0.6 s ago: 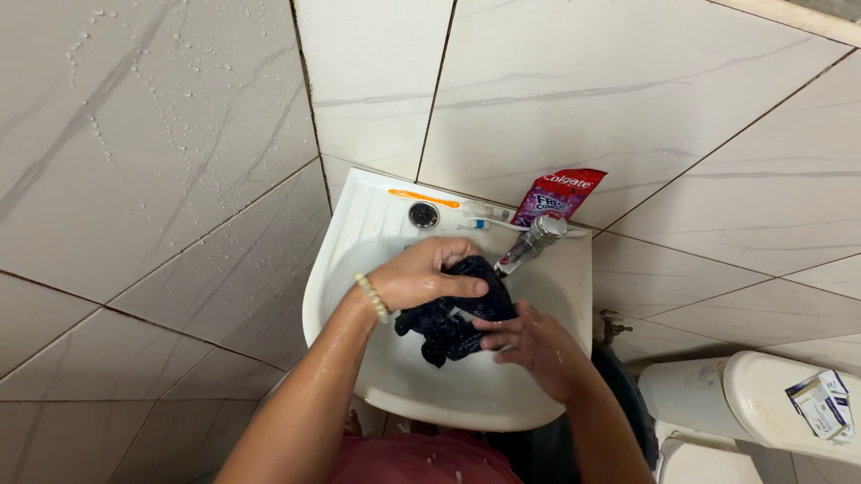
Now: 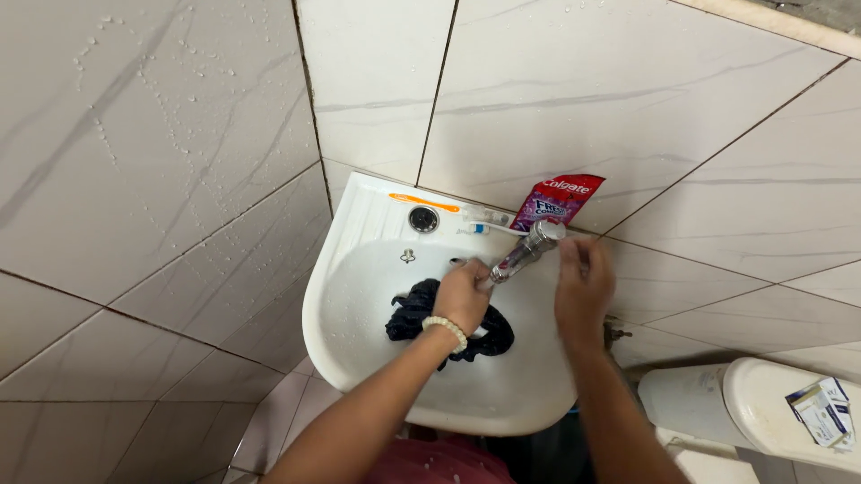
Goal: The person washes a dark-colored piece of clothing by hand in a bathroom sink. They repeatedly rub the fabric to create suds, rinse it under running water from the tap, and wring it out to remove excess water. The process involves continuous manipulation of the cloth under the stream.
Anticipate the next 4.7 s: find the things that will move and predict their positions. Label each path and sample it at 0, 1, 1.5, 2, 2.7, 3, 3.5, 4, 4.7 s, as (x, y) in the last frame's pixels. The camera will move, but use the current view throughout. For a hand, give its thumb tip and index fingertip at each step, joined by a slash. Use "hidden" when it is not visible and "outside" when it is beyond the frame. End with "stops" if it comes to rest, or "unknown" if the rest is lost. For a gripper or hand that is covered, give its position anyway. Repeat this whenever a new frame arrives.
dark navy garment: (451, 323) (451, 323) (451, 323) (451, 323) (443, 331) (442, 328) (441, 323) (445, 317) (401, 284)
left hand: (491, 280)/(487, 278) (478, 275)/(476, 292) (542, 219)/(546, 214) (491, 299)/(492, 317) (441, 296)/(437, 294) (450, 271)/(438, 275) (438, 265)/(449, 255) (445, 285)/(443, 286) (408, 202)/(394, 194)
right hand: (565, 247)/(564, 251) (524, 292)/(518, 307) (551, 262)/(575, 232) (538, 255)/(538, 225) (457, 350)/(465, 313) (462, 299)/(460, 288) (465, 273)/(447, 262) (487, 272)/(485, 258) (444, 326)/(429, 318)

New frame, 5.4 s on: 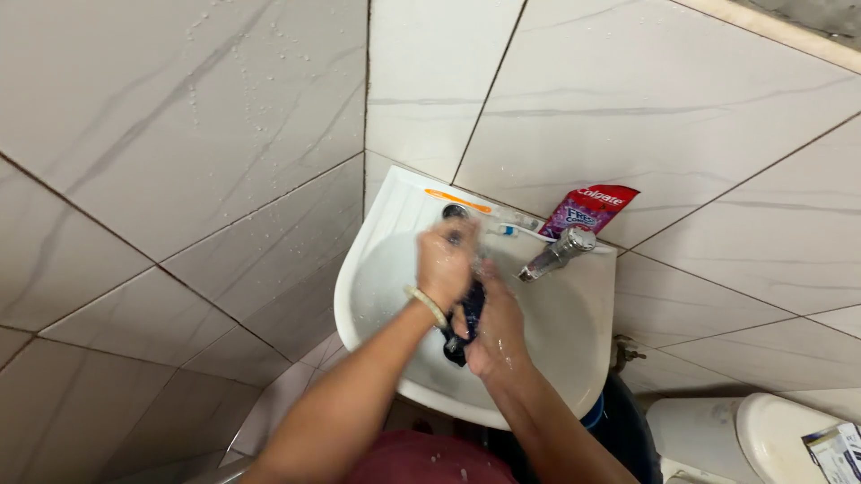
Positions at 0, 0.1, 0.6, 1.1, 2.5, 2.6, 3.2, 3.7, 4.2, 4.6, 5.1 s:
dark navy garment: (465, 309) (462, 308) (516, 307) (498, 342) (501, 304) (492, 305) (469, 314) (462, 323) (471, 313) (425, 322) (459, 307)
left hand: (490, 241)/(485, 248) (484, 228)/(475, 252) (470, 240)/(450, 242) (464, 288)/(467, 280) (458, 291)/(436, 286) (445, 266)/(423, 266) (427, 246)/(420, 266) (454, 245)/(441, 274) (469, 248)/(465, 264) (504, 281)/(509, 266) (450, 219)/(440, 240)
right hand: (487, 262)/(468, 275) (488, 262)/(475, 273) (604, 287)/(588, 284) (519, 317)/(541, 289) (547, 258)/(548, 210) (527, 264)/(535, 220) (499, 271)/(499, 304) (476, 296)/(480, 261) (506, 266)/(492, 275) (478, 270)/(461, 277) (497, 276)/(489, 281)

